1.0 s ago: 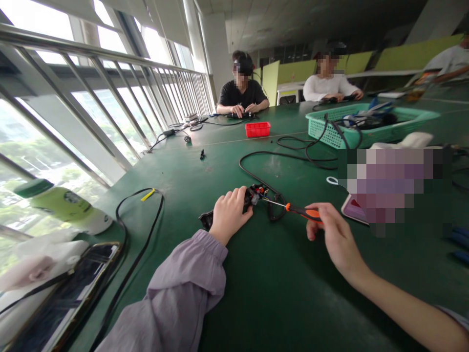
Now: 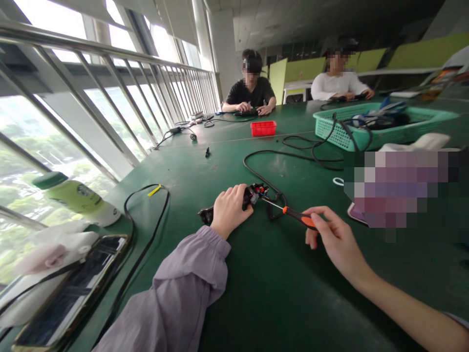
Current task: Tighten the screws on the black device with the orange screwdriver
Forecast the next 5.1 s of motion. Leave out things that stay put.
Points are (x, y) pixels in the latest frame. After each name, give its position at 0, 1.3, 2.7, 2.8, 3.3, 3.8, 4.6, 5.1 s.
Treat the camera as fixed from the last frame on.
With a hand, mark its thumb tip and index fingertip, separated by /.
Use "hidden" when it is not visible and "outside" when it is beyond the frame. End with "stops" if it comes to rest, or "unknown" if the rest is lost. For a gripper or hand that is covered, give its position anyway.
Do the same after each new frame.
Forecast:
right hand: (310, 215)/(305, 214) (309, 215)/(307, 207) (311, 216)/(314, 205) (311, 216)/(310, 208) (311, 215)/(308, 209) (312, 216)/(312, 205) (312, 215)/(310, 206) (309, 217)/(303, 212)

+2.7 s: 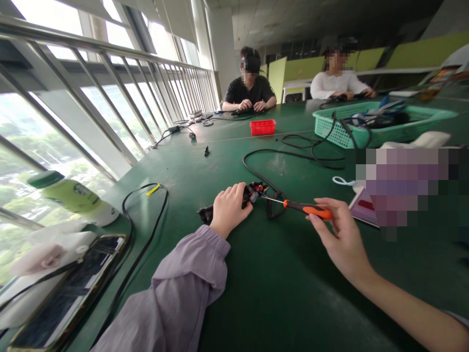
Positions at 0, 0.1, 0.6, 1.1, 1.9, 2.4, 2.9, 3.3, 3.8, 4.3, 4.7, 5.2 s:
orange and black screwdriver: (298, 206) (297, 211) (297, 211) (298, 207) (297, 207) (295, 217) (297, 208) (297, 208) (296, 210) (296, 211) (297, 210) (297, 208)
right hand: (311, 216)/(314, 204) (310, 215)/(309, 207) (310, 214)/(308, 208) (312, 215)/(312, 204) (312, 215)/(310, 206) (309, 216)/(303, 212) (308, 217)/(310, 205) (308, 217)/(310, 204) (316, 214)/(310, 204) (310, 217)/(308, 207) (310, 218)/(308, 207) (313, 216)/(311, 203)

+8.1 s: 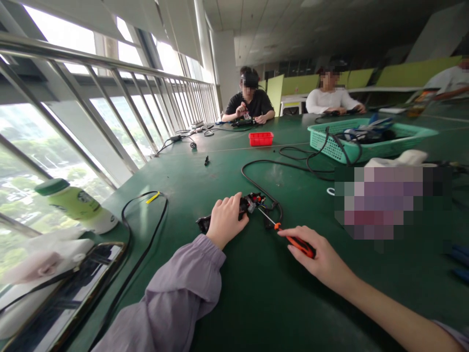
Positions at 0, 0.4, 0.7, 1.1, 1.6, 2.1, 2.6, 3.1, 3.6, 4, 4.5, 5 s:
orange and black screwdriver: (287, 235) (283, 246) (283, 248) (282, 248) (295, 225) (294, 224) (293, 226) (293, 225) (302, 226) (291, 234) stops
black corded device: (230, 212) (212, 218) (166, 213) (156, 218) (213, 219) (244, 203) (245, 204) (245, 204) (244, 203) (238, 201) stops
left hand: (242, 213)/(240, 196) (221, 220)/(213, 214) (176, 215)/(166, 210) (164, 216)/(157, 210) (216, 221)/(217, 209) (231, 201)/(233, 194) (179, 229)/(189, 220) (261, 242)/(264, 239) (240, 214)/(245, 211) (236, 216)/(241, 212) (243, 217)/(246, 215) (244, 205)/(248, 205)
right hand: (289, 245)/(280, 234) (289, 256)/(277, 255) (287, 259)/(276, 257) (287, 258)/(276, 256) (293, 239)/(289, 229) (292, 238)/(288, 226) (290, 240)/(287, 229) (289, 238)/(287, 226) (299, 232)/(296, 230) (289, 244)/(285, 238) stops

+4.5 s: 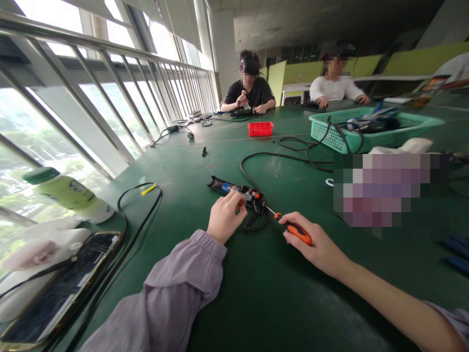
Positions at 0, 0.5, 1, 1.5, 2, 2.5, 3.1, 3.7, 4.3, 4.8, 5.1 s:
left hand: (240, 207)/(243, 205) (240, 195)/(245, 195) (243, 195)/(246, 195) (246, 212)/(246, 211) (248, 200)/(250, 201) (250, 200)/(250, 204) (248, 199)/(249, 201) (247, 199)/(246, 202) (250, 201)/(248, 204) (242, 202)/(245, 183) (244, 203)/(245, 184)

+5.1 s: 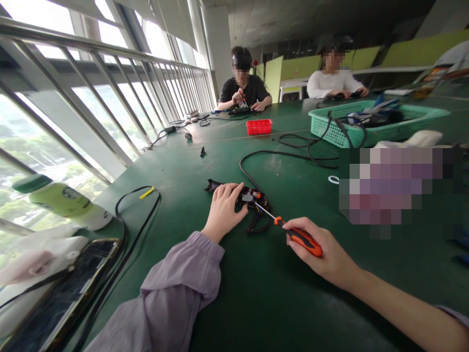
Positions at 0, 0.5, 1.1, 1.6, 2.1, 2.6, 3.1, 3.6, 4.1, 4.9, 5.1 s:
orange and black screwdriver: (289, 229) (287, 227) (287, 229) (292, 225) (297, 211) (296, 218) (296, 217) (296, 216) (296, 218) (297, 214) (293, 217)
black corded device: (234, 193) (234, 194) (234, 194) (230, 201) (229, 205) stops
right hand: (289, 242)/(285, 232) (288, 240)/(283, 231) (288, 242)/(283, 233) (304, 223)/(291, 219) (321, 216)/(308, 208) (316, 221)/(308, 213) (313, 223)/(309, 211) (311, 225)/(308, 213) (310, 226)/(307, 214) (310, 223)/(312, 209) (311, 219)/(301, 216)

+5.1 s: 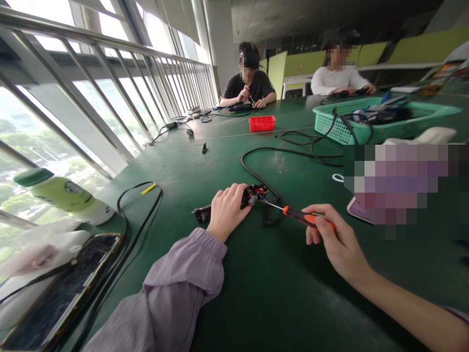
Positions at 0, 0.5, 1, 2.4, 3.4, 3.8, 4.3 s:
right hand: (316, 218)/(305, 214) (312, 218)/(309, 210) (315, 217)/(315, 205) (314, 221)/(313, 209) stops

